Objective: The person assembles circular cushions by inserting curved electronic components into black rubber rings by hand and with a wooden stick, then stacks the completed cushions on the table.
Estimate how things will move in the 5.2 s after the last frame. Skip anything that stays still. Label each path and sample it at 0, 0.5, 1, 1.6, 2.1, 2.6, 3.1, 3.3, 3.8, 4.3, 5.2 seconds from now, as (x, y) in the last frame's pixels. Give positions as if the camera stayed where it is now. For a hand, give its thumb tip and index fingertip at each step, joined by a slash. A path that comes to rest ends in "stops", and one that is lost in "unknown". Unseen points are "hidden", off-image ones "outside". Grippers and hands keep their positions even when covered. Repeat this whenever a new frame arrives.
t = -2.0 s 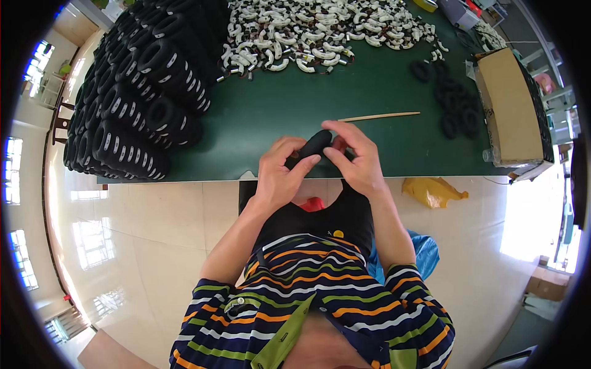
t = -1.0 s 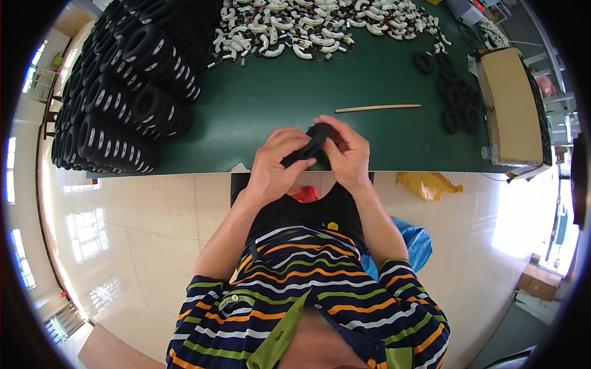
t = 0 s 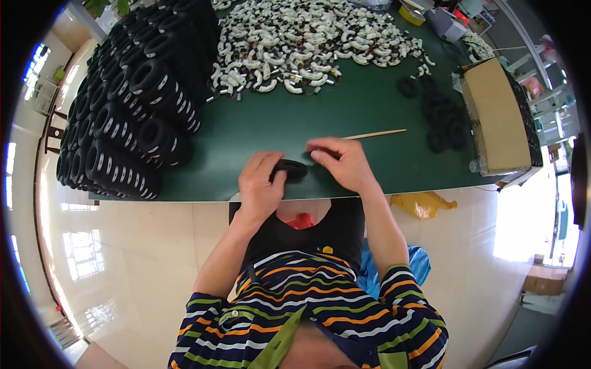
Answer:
white curved electronic component: (293, 88) (293, 88) (291, 97) (285, 114) (286, 121) (294, 121) (308, 139) (306, 137) (309, 136) (302, 149) hidden
right hand: (315, 156)/(310, 145) (329, 78)/(328, 74) (320, 114)/(313, 110) (298, 120)/(296, 113) (301, 126)/(297, 123) (305, 121)/(303, 109) (321, 134)/(320, 127) (328, 156)/(318, 147) (317, 160)/(314, 152) (314, 159)/(309, 152) (303, 167)/(300, 161)

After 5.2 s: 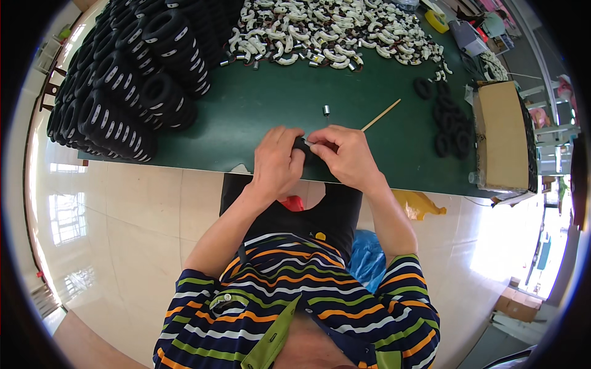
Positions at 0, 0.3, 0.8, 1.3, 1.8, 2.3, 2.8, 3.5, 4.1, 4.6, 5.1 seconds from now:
black rubber ring: (306, 149) (304, 150) (304, 146) (296, 155) (288, 157) (283, 180) (279, 202) (276, 247) (277, 255) stops
white curved electronic component: hidden hidden hidden (303, 137) (305, 145) (295, 162) (298, 173) (283, 238) (285, 246) (282, 244) (279, 244)
wooden stick: (371, 124) (371, 124) (371, 124) (371, 124) (376, 134) (349, 182) (340, 201) (319, 244) (315, 253) stops
left hand: (293, 149)/(300, 133) (300, 154)/(301, 137) (303, 152)/(303, 134) (298, 159)/(296, 146) (297, 161)/(292, 163) (291, 186)/(292, 185) (289, 207)/(292, 197) (277, 254)/(276, 247) (279, 264)/(277, 259) stops
right hand: (315, 147)/(312, 141) (316, 148)/(312, 141) (315, 143)/(313, 132) (318, 155)/(311, 141) (369, 132)/(366, 126) (337, 176)/(333, 168) (326, 202)/(322, 194) (299, 251)/(309, 251) (293, 261)/(305, 260) stops

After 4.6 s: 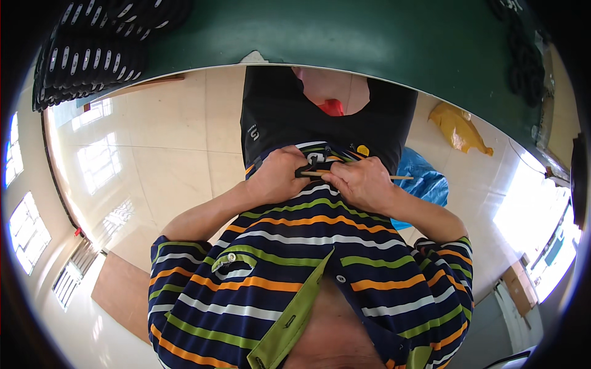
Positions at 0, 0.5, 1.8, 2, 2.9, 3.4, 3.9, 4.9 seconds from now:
black rubber ring: (308, 170) (306, 171) (310, 171) (311, 171) (309, 164) (281, 16) (320, 26) (314, 42)
white curved electronic component: (316, 158) (312, 157) (315, 158) (315, 158) (312, 149) outside (342, 6) (363, 56)
wooden stick: (357, 175) (358, 177) (361, 171) (360, 168) (361, 158) (443, 30) stops
left hand: (305, 179)/(304, 171) (307, 179)/(304, 173) (313, 178)/(305, 176) (314, 178)/(305, 177) (306, 171)/(302, 167) (285, 30)/(286, 14) (338, 45)/(320, 33) (312, 32)/(312, 21)
right hand: (325, 178)/(339, 178) (325, 180)/(339, 178) (322, 179)/(335, 175) (323, 177)/(336, 175) (336, 166)/(349, 163) (415, 24)/(413, 16) (386, 9)/outside (364, 37)/(363, 27)

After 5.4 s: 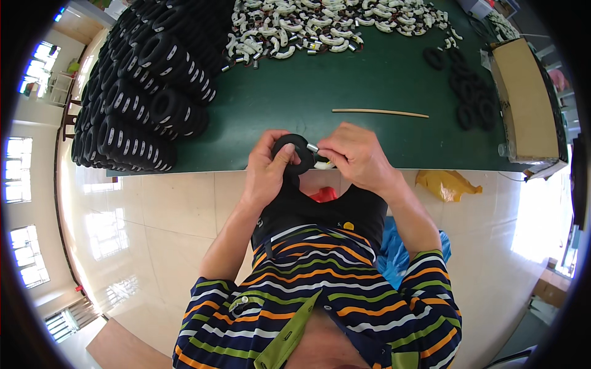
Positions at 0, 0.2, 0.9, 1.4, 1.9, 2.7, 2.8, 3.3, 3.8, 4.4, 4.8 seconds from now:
black rubber ring: (293, 154) (293, 157) (298, 166) (296, 173) (305, 205) (299, 212) (300, 214) (306, 226) (304, 246) stops
white curved electronic component: (324, 164) (323, 168) (323, 172) (305, 153) (309, 184) (301, 192) (303, 194) (305, 208) (303, 229) stops
wooden stick: (380, 112) (380, 112) (380, 112) (380, 112) (380, 112) (346, 199) (343, 204) (345, 216) (343, 240) stops
left hand: (291, 144)/(291, 136) (293, 147)/(294, 139) (300, 156)/(300, 150) (294, 169)/(296, 163) (310, 208)/(316, 206) (303, 218)/(308, 213) (303, 218)/(308, 212) (304, 232)/(307, 224) (299, 253)/(300, 246) (306, 256)/(299, 252) (306, 255)/(300, 251)
right hand: (324, 153)/(324, 147) (322, 157)/(324, 152) (319, 159)/(318, 154) (319, 176)/(325, 164) (351, 147)/(354, 139) (331, 204)/(331, 195) (327, 208)/(329, 202) (322, 223)/(334, 222) (316, 247)/(329, 246) stops

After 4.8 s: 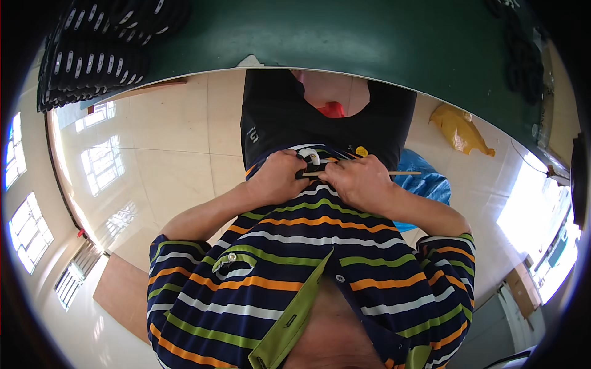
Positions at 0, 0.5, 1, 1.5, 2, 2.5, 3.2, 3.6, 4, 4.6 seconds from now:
black rubber ring: (309, 171) (307, 171) (308, 172) (310, 173) (300, 72) (301, 33) (310, 48) (312, 53) (313, 58) (321, 66)
white curved electronic component: (309, 154) (311, 156) (314, 156) (317, 160) (307, 45) (336, 34) (349, 48) (346, 54) (343, 64) (348, 61)
wooden stick: (362, 173) (359, 172) (362, 171) (364, 170) (422, 25) (423, 12) stops
left hand: (309, 182)/(301, 176) (305, 182)/(300, 174) (307, 182)/(300, 175) (307, 181)/(302, 175) (306, 80)/(305, 63) (308, 47)/(296, 30) (311, 31)/(313, 23) (314, 36)/(315, 26) (316, 40)/(317, 32) (324, 50)/(327, 45)
right hand: (322, 180)/(334, 173) (319, 179)/(328, 172) (320, 179)/(325, 171) (323, 176)/(331, 170) (397, 29)/(393, 17) (339, 25)/(349, 24) (351, 45)/(351, 35) (347, 60)/(352, 49) (346, 74)/(346, 58) (349, 67)/(351, 54)

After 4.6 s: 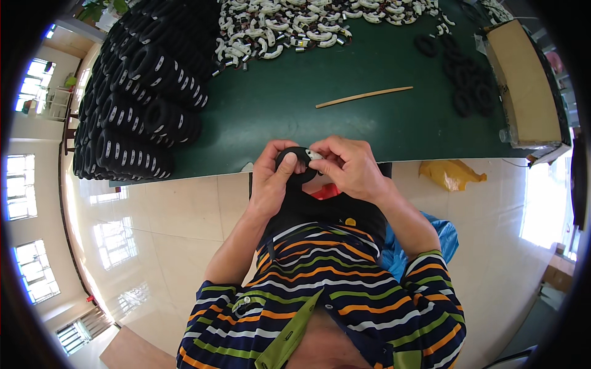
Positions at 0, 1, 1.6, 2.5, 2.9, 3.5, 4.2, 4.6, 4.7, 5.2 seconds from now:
black rubber ring: (296, 165) (310, 181) (317, 192) (316, 192) (318, 200) (319, 206) (315, 202) (312, 192) (313, 194) (322, 211)
white curved electronic component: (314, 157) (315, 168) (318, 184) (317, 185) (319, 194) (319, 194) (319, 195) (316, 184) (317, 187) (312, 207)
left hand: (295, 154)/(299, 148) (297, 152)/(308, 164) (308, 168)/(311, 182) (305, 165)/(305, 180) (312, 174)/(312, 188) (310, 175)/(308, 183) (306, 172)/(317, 192) (287, 170)/(310, 188) (289, 175)/(310, 190) (313, 206)/(317, 203)
right hand: (315, 162)/(315, 151) (319, 153)/(332, 168) (318, 169)/(324, 182) (317, 172)/(321, 188) (321, 180)/(325, 192) (321, 179)/(322, 190) (322, 181)/(328, 193) (336, 169)/(317, 184) (334, 177)/(315, 187) (325, 190)/(317, 196)

